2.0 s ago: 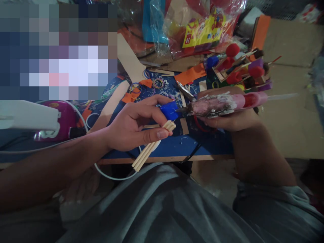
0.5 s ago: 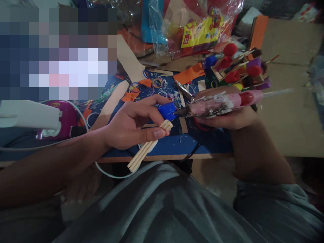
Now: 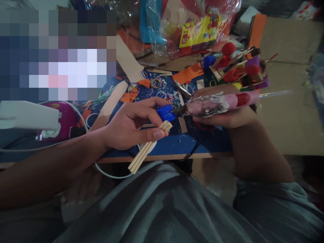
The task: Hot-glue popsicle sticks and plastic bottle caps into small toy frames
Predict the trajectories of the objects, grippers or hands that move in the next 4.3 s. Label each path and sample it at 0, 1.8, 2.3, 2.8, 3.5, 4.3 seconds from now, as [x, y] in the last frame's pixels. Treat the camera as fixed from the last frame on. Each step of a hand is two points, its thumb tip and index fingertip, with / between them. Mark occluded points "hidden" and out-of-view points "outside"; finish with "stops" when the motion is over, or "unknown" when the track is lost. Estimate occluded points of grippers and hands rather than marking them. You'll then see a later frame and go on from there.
pink hot glue gun: [217, 104] [216, 88] [220, 82] [216, 87] [219, 88] [219, 89]
blue bottle cap: [167, 113] [184, 107] [186, 106] [183, 111] [183, 114] [182, 115]
popsicle stick frame with white cap: [148, 147] [154, 139] [155, 141] [155, 145] stops
left hand: [166, 147]/[161, 137] [176, 126]/[166, 128] [179, 137]/[165, 132] [181, 140]/[162, 138] stops
right hand: [190, 120]/[191, 118] [182, 119]/[186, 101] [184, 120]/[196, 104] [180, 120]/[194, 109] [183, 126]/[193, 113] [183, 128]/[196, 114]

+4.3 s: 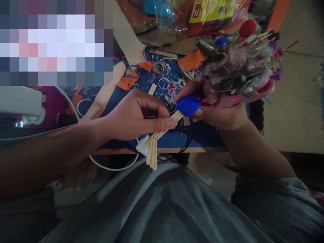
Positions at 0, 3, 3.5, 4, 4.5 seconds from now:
pink hot glue gun: [238, 74] hidden hidden [217, 79] [217, 74]
blue bottle cap: [188, 105] hidden hidden [182, 104] [185, 98]
popsicle stick frame with white cap: [157, 138] [167, 138] [166, 138] [164, 138] [154, 130]
left hand: [186, 134]/[165, 132] [189, 130]/[168, 128] [188, 129]/[167, 128] [188, 130]/[167, 128] [190, 120]/[167, 125]

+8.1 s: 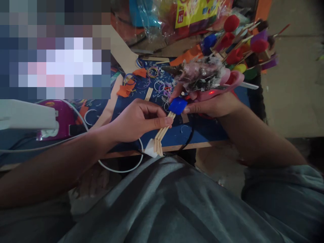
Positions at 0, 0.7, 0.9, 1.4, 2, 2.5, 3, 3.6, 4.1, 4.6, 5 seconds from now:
left hand: [183, 124]/[167, 129] [183, 125]/[166, 130] [181, 125]/[167, 130] [185, 125]/[167, 130] [186, 126]/[167, 130] [184, 126]/[167, 131] [184, 126]/[167, 131] [185, 126]/[167, 131] [181, 128]/[166, 132] [179, 128]/[166, 131] [177, 129]/[166, 134]
right hand: [177, 117]/[182, 101] [178, 117]/[182, 103] [177, 117]/[177, 99] [178, 117]/[182, 103] [177, 119]/[176, 99] [177, 119]/[177, 101] [177, 119]/[181, 102] [177, 121]/[180, 102] [183, 124]/[178, 100] [183, 123]/[187, 102] [180, 124]/[189, 104]

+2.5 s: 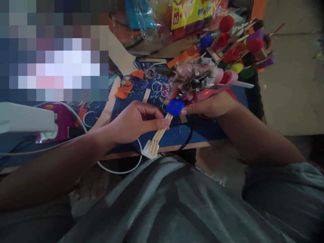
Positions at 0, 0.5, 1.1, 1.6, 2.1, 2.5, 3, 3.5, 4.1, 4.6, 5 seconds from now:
left hand: [181, 126]/[165, 131] [181, 126]/[165, 131] [182, 127]/[165, 131] [178, 128]/[164, 132] [176, 128]/[164, 132] [175, 130]/[164, 134] [173, 130]/[165, 135] [179, 131]/[165, 135] [175, 131]/[165, 135] [177, 131]/[165, 136] [174, 131]/[165, 135]
right hand: [175, 119]/[175, 101] [174, 119]/[178, 102] [175, 121]/[177, 103] [180, 124]/[175, 100] [180, 123]/[184, 102] [178, 124]/[186, 104] [176, 125]/[175, 106] [178, 128]/[178, 105] stops

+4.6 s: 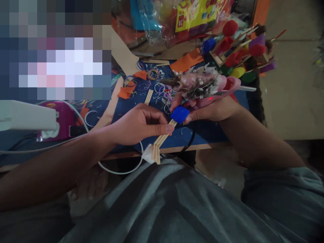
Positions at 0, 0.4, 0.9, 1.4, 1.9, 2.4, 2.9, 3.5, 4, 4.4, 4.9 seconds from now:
pink hot glue gun: [203, 84] [203, 84] [203, 84] [203, 84] [203, 84] [204, 84] [203, 82] [203, 73] stops
blue bottle cap: [180, 114] [180, 114] [180, 114] [180, 114] [180, 114] [180, 115] [180, 113] [179, 107] stops
left hand: [180, 133]/[167, 137] [177, 132]/[167, 136] [177, 132]/[166, 137] [177, 132]/[167, 136] [176, 132]/[167, 137] [179, 133]/[167, 138] [182, 134]/[167, 137] [182, 129]/[166, 131] stops
right hand: [179, 129]/[179, 107] [180, 128]/[181, 107] [180, 127]/[183, 107] [180, 127]/[181, 106] [180, 127]/[180, 103] [180, 128]/[177, 108] [186, 131]/[186, 104] [189, 96]/[191, 94] [185, 107]/[191, 96] stops

